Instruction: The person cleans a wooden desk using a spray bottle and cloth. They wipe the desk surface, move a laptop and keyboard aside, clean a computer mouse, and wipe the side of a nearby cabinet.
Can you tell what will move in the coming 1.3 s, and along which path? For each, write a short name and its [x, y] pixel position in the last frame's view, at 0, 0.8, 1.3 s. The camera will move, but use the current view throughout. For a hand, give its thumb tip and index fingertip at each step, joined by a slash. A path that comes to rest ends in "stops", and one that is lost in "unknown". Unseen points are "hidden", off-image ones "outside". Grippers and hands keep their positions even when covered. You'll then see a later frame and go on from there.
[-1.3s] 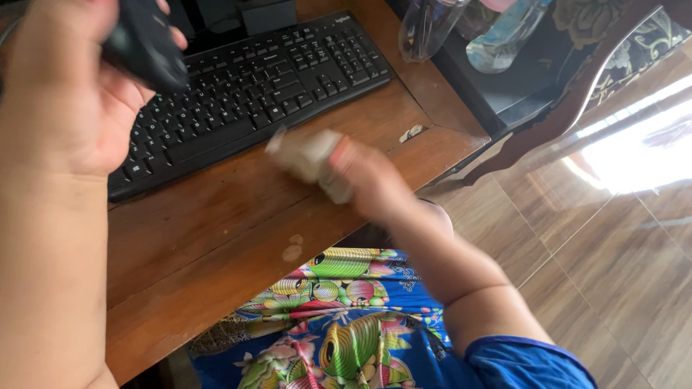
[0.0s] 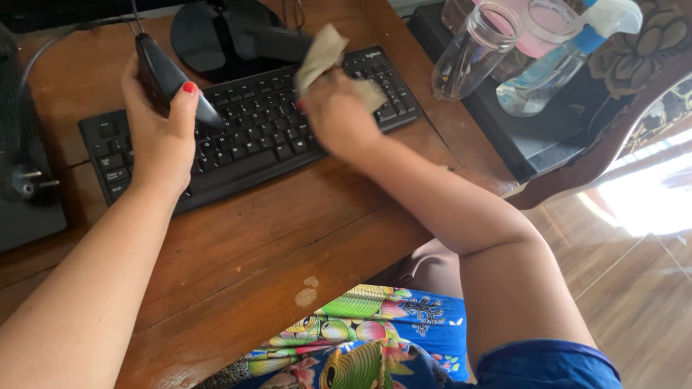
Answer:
black computer mouse: [173, 82] [249, 107] [271, 207]
beige cleaning cloth: [330, 68] [290, 138] [290, 138]
black power adapter: [281, 44] [240, 36] [205, 33]
left hand: [191, 90]/[148, 55] [268, 138]/[227, 66] [279, 137]/[245, 107]
right hand: [308, 109]/[310, 104] [249, 49]/[257, 22] [257, 16]/[216, 42]

